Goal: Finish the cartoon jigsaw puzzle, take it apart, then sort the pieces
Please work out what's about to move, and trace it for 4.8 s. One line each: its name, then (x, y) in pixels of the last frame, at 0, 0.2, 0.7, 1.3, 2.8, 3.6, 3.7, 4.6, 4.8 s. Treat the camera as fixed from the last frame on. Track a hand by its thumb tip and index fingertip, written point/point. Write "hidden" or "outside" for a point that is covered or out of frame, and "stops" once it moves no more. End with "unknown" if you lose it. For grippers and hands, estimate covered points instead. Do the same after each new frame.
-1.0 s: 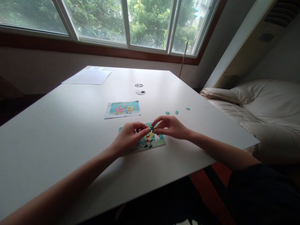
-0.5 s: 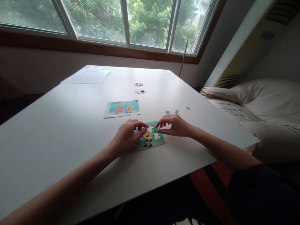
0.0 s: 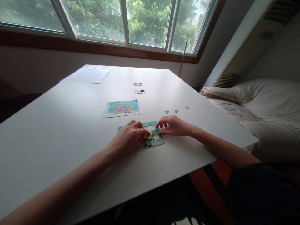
teal jigsaw piece: (154, 132) (154, 132) (155, 130) (156, 135) (168, 127) (168, 127) (168, 127) hidden hidden
teal jigsaw piece: hidden hidden (165, 117) (165, 117) (165, 117) (165, 117) (165, 117) (149, 124) (148, 122)
left hand: (144, 134)/(150, 136) (145, 135)/(150, 136) (146, 135)/(151, 136) (145, 137)/(150, 138) (141, 139)/(147, 139) (133, 132)/(138, 133) (133, 132)/(138, 133) (148, 128)/(148, 130) (147, 125)/(147, 128)
right hand: (159, 134)/(156, 130) (158, 134)/(154, 131) (159, 130)/(161, 130) (159, 136)/(161, 136) (171, 129)/(170, 126) (168, 117)/(164, 115) (168, 118)/(164, 117) (150, 124)/(147, 122) (149, 123)/(145, 118)

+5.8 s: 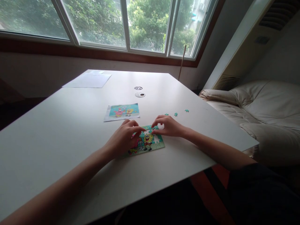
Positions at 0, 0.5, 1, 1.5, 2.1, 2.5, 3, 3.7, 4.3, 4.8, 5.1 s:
teal jigsaw piece: (150, 130) (151, 131) (150, 131) (151, 129) (147, 128) (147, 131) (148, 129) (166, 121) stops
left hand: (141, 132)/(147, 131) (139, 136)/(150, 135) (139, 135)/(150, 134) (137, 134)/(144, 133) (140, 139)/(150, 137) (142, 143)/(151, 139) (141, 142)/(152, 139) (142, 142)/(147, 137) (142, 146)/(147, 134) stops
right hand: (153, 133)/(152, 129) (153, 131)/(152, 128) (154, 133)/(152, 129) (154, 132)/(150, 128) (154, 132)/(149, 130) (154, 134)/(148, 135) (154, 129)/(149, 132) (169, 120)/(165, 122) (168, 122)/(166, 123) (181, 118)/(179, 119) (189, 109)/(187, 108)

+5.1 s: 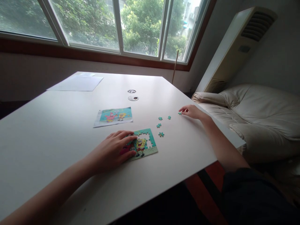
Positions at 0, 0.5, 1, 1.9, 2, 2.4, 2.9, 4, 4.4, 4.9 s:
teal jigsaw piece: (169, 117) (169, 117) (164, 124) (163, 124) (164, 125) (149, 132) (144, 137) stops
teal jigsaw piece: (180, 113) (175, 118) (167, 126) (167, 128) (167, 128) (167, 128) (167, 128) (167, 128) (166, 128) (161, 126)
left hand: (135, 151)/(139, 139) (135, 151)/(139, 139) (135, 151)/(139, 139) (132, 147)/(135, 137) (132, 144)/(134, 136) (137, 138)/(137, 139) (138, 151)/(144, 147) (126, 145)/(132, 140) (124, 142)/(128, 138) (124, 141)/(128, 138)
right hand: (182, 113)/(180, 112) (177, 120)/(174, 117) (170, 127)/(166, 124) (166, 125)/(164, 124) (166, 125)/(166, 123) (150, 129)/(147, 129) (144, 135)/(141, 134) (163, 127)/(161, 127) (170, 132)/(168, 128) (163, 128)/(163, 126)

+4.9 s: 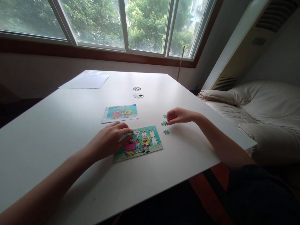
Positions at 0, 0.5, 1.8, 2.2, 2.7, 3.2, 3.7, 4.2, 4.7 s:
teal jigsaw piece: (166, 123) (147, 130) (144, 129) (145, 133) stops
left hand: (130, 137)/(134, 134) (143, 132)/(142, 134) (141, 130)/(141, 132) (137, 133)/(138, 134) (133, 137)/(142, 136) (133, 138)/(141, 137) (129, 136)/(139, 136) (130, 152)/(137, 135) (129, 154)/(136, 135)
right hand: (169, 125)/(168, 123) (149, 130)/(148, 126) (149, 130)/(148, 128) (149, 133)/(148, 132) (149, 133)/(149, 133) (147, 133)/(147, 132) (154, 129)/(155, 128) (171, 124)/(171, 123) (168, 118)/(166, 116)

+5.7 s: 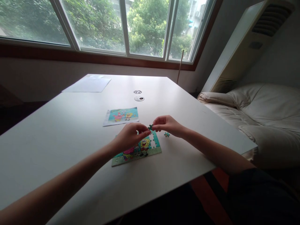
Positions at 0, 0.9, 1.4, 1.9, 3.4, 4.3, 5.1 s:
teal jigsaw piece: hidden hidden hidden hidden (153, 129) (149, 132) (153, 145)
teal jigsaw piece: (150, 127) (152, 134) stops
left hand: (150, 132)/(150, 135) (140, 137)/(145, 136) (140, 138)/(150, 137) (139, 139)/(150, 137) (143, 133)/(145, 134) (146, 132)/(146, 135) (140, 147)/(147, 150)
right hand: (152, 129)/(153, 127) (156, 134)/(155, 134) (155, 134)/(155, 134) (153, 135)/(154, 134) (157, 131)/(158, 127) (156, 133)/(155, 132) (160, 145)/(159, 144)

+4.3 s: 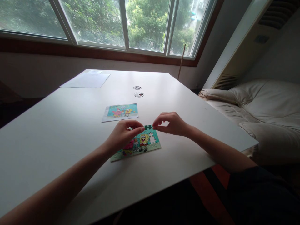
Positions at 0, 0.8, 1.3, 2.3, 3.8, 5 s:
teal jigsaw piece: (148, 127) (153, 140) (153, 141) hidden (152, 129) (154, 134)
left hand: (145, 127)/(145, 131) (139, 143)/(146, 146) (139, 144)/(146, 147) (137, 137)/(144, 137) (151, 130)/(150, 134) (143, 138)/(152, 139)
right hand: (155, 129)/(155, 128) (160, 141)/(159, 140) (160, 141)/(159, 140) (161, 133)/(160, 133) (155, 127)/(154, 126) (156, 137)/(154, 133)

